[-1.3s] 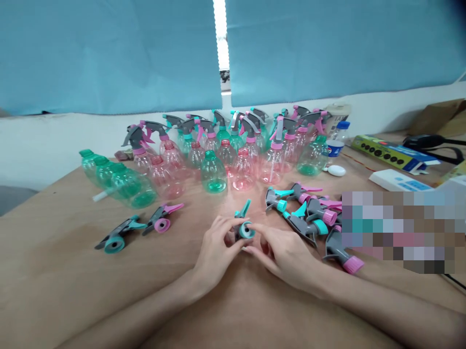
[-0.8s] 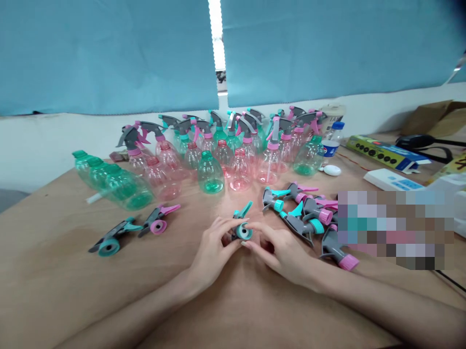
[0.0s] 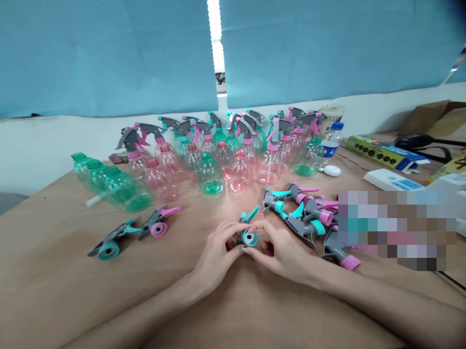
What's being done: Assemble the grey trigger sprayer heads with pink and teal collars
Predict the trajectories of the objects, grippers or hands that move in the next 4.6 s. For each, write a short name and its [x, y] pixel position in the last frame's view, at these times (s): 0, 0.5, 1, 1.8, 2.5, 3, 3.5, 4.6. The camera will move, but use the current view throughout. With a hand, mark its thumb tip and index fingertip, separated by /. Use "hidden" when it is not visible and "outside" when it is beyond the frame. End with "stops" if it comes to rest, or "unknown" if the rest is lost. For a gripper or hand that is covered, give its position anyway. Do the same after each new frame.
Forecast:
right hand: [249, 250]/[246, 234] [245, 250]/[245, 237] [252, 235]/[251, 241] [252, 238]/[251, 243] [252, 242]/[248, 234] [251, 240]/[246, 233] [246, 247]/[245, 235] [246, 242]/[242, 234]

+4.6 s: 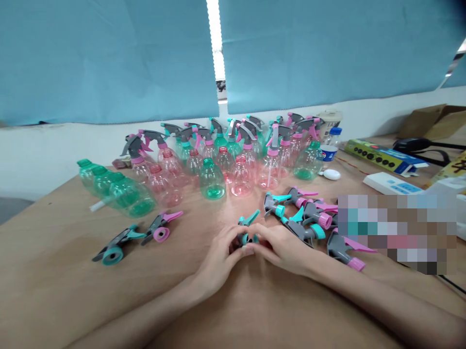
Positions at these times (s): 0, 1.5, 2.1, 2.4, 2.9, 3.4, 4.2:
left hand: [252, 246]/[254, 239] [249, 245]/[251, 236] [250, 246]/[251, 233] [252, 247]/[252, 236] [247, 243]/[250, 228] [246, 244]/[254, 226] [247, 247]/[257, 230]
right hand: [248, 247]/[244, 239] [254, 234]/[254, 239] [251, 235]/[254, 242] [252, 237]/[256, 236] [258, 240]/[254, 237] [259, 240]/[253, 236] [254, 242]/[249, 237]

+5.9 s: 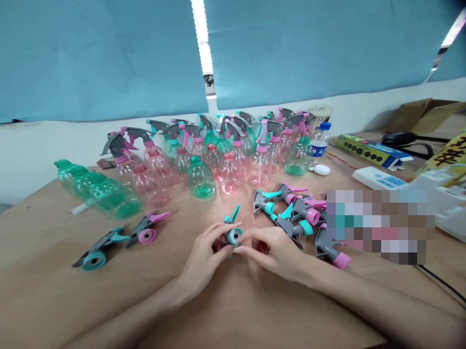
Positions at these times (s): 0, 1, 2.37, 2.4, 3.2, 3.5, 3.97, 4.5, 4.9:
grey sprayer head with teal collar: [232, 235] [239, 236] [281, 195] [280, 197] hidden hidden hidden hidden hidden
grey sprayer head with pink collar: [143, 228] [143, 228] [143, 228] [143, 228] [143, 228] [143, 228] [159, 221] [186, 234] [231, 255]
grey sprayer head with teal collar: [97, 250] [97, 250] [97, 250] [97, 250] [97, 250] [97, 250] [128, 242] [157, 234] [155, 235]
left hand: [236, 244]/[241, 230] [245, 245]/[247, 234] [276, 207]/[288, 208] [273, 208]/[285, 209] [160, 228]/[173, 223] [119, 242]/[125, 222] [157, 243]/[164, 226] [167, 238]/[167, 218] [240, 283]/[237, 250]
right hand: [240, 252]/[237, 247] [238, 247]/[247, 238] [317, 259]/[318, 208] [312, 256]/[313, 206] [244, 241]/[248, 209] [202, 262]/[204, 231] [171, 237]/[165, 223] [196, 243]/[190, 232] [239, 261]/[229, 249]

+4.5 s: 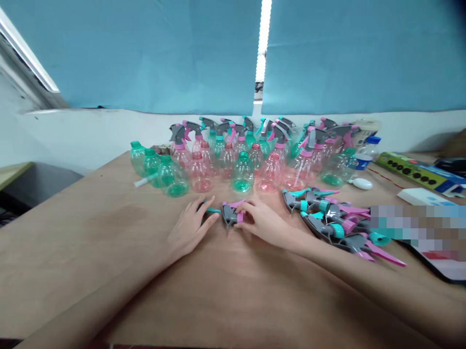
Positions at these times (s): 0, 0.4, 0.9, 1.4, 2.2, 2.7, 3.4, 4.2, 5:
grey sprayer head with pink collar: [232, 214] [281, 236] [276, 219] [274, 221] [281, 225] [282, 225] [274, 219] [275, 216] [286, 225]
left hand: [215, 215]/[213, 199] [287, 262]/[283, 234] [276, 228]/[280, 215] [277, 230]/[281, 217] [283, 233]/[289, 221] [285, 239]/[290, 229] [274, 226]/[280, 217] [278, 224]/[280, 213] [287, 235]/[290, 226]
right hand: [239, 224]/[235, 213] [286, 243]/[278, 231] [290, 232]/[286, 222] [283, 241]/[279, 222] [288, 237]/[283, 229] [290, 230]/[288, 235] [293, 229]/[295, 237] [292, 229]/[298, 229] [302, 226]/[281, 212]

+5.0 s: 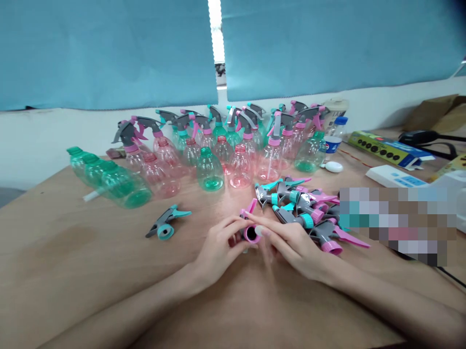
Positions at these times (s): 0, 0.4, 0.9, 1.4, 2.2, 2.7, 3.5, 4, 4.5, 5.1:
grey sprayer head with pink collar: [249, 232] [250, 233] [249, 233] [247, 232] [246, 232] [243, 227] [249, 234] [254, 236] [252, 233] [278, 216]
left hand: [254, 241]/[257, 229] [256, 243]/[259, 228] [253, 244]/[257, 225] [250, 241]/[256, 224] [250, 241]/[258, 225] [250, 236]/[253, 220] [254, 244]/[256, 229] [251, 245]/[260, 234] [251, 242]/[253, 230] [217, 227]/[219, 219]
right hand: [264, 233]/[245, 218] [259, 232]/[250, 210] [263, 238]/[259, 234] [260, 236]/[256, 238] [258, 241]/[255, 244] [257, 236]/[251, 233] [257, 242]/[253, 236] [256, 245]/[258, 227] unknown

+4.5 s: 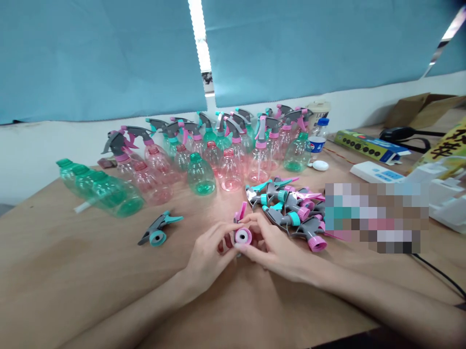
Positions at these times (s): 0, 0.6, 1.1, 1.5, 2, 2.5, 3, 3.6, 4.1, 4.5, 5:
grey sprayer head with pink collar: [242, 235] [265, 216] [302, 204] [289, 207] [271, 214] [271, 215] [271, 215] [271, 215] [271, 215] hidden hidden
grey sprayer head with teal collar: [157, 230] [157, 230] [164, 232] [211, 223] [233, 220] [240, 220] [237, 221] [267, 192] [255, 199] [263, 205] [262, 206]
pile of pink and teal sprayer heads: [288, 208] [288, 208] [288, 208] [283, 210] [283, 219] [290, 208] stops
left hand: [241, 243]/[242, 231] [207, 231]/[209, 223] [175, 237]/[170, 215] [219, 242]/[213, 213] [233, 232]/[232, 212] [239, 230]/[238, 214] [240, 231]/[237, 221] [264, 201]/[260, 197] [248, 208]/[254, 199] [260, 213]/[265, 200] [264, 214]/[267, 202]

